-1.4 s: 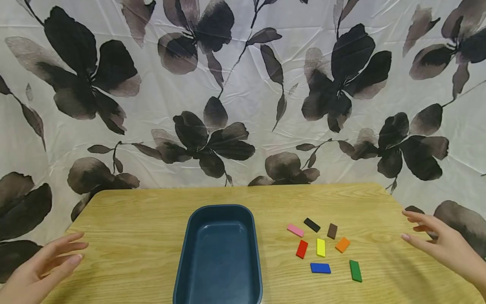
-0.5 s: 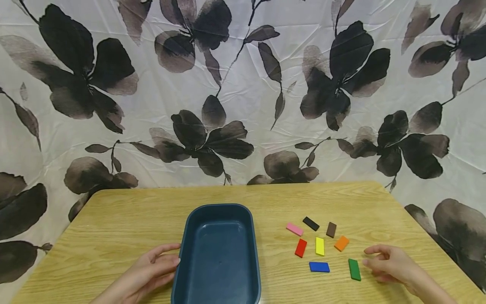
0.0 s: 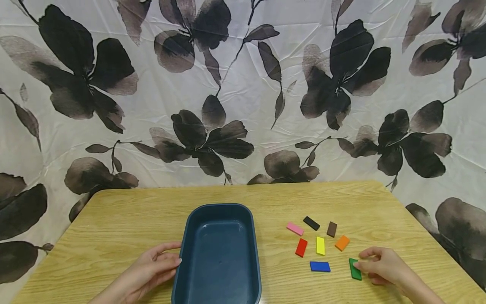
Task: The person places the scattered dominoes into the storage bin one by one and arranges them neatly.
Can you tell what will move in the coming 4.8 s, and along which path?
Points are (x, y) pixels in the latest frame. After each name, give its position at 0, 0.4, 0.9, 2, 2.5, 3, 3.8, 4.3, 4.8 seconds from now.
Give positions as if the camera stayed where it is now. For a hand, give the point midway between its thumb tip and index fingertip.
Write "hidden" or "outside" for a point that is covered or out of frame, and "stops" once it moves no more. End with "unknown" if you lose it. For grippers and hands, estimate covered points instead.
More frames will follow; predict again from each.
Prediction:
green domino: (355, 269) (355, 269) (353, 271) (330, 243) (303, 230) (275, 218) (217, 211) (208, 212) (214, 206)
right hand: (347, 259) (344, 263) (339, 265) (316, 235) (292, 222) (266, 212) (210, 206) (201, 207) (206, 201)

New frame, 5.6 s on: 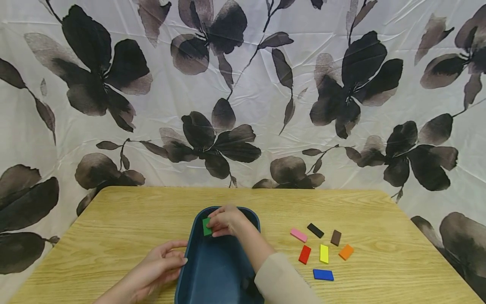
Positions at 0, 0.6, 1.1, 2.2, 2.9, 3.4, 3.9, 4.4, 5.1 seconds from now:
green domino: (207, 226) (211, 237) stops
right hand: (200, 221) (203, 231) (205, 221) (257, 196) (300, 210) (327, 226) (337, 241) (337, 245) (338, 248)

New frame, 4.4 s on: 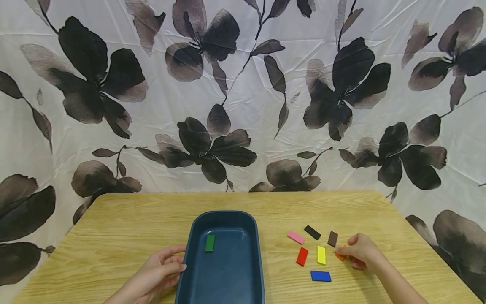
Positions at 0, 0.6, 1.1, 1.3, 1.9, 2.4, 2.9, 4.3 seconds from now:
orange domino: (342, 253) (345, 250) (345, 250) (345, 251) (339, 241) (311, 218) (268, 205) (216, 236)
right hand: (333, 246) (335, 249) (334, 249) (334, 250) (326, 235) (299, 212) (260, 200) (209, 230)

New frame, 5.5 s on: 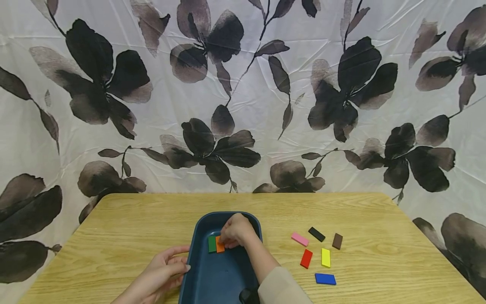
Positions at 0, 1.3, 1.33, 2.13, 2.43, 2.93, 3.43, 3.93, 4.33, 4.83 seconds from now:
right hand: (213, 237) (248, 202) (250, 202) (300, 207) (315, 215) (325, 226) (330, 234) stops

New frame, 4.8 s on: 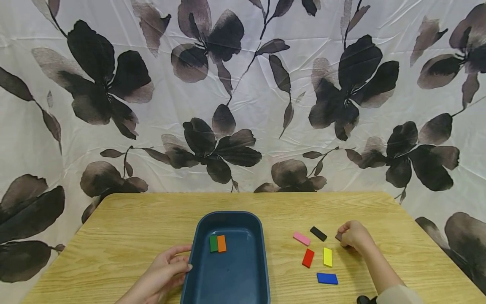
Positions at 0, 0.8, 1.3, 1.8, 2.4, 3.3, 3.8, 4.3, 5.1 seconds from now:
brown domino: (342, 240) (336, 233) (314, 218) (280, 210) (243, 210) (220, 223) (207, 252) (209, 265) (211, 264)
right hand: (332, 237) (324, 226) (300, 212) (270, 204) (234, 203) (211, 216) (200, 244) (201, 255) (203, 235)

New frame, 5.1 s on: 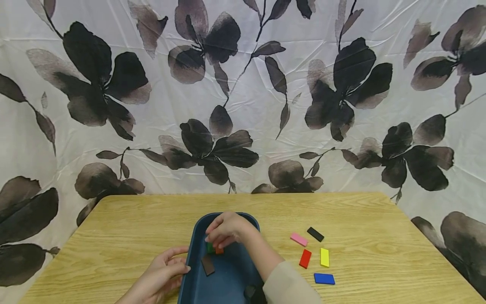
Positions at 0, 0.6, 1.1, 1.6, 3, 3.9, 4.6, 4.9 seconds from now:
black domino: (316, 234) (316, 234) (316, 234) (316, 234) (315, 234) (299, 216) (254, 225) (242, 235)
right hand: (200, 235) (223, 214) (253, 210) (280, 213) (307, 233) (290, 213) (246, 223) (235, 230)

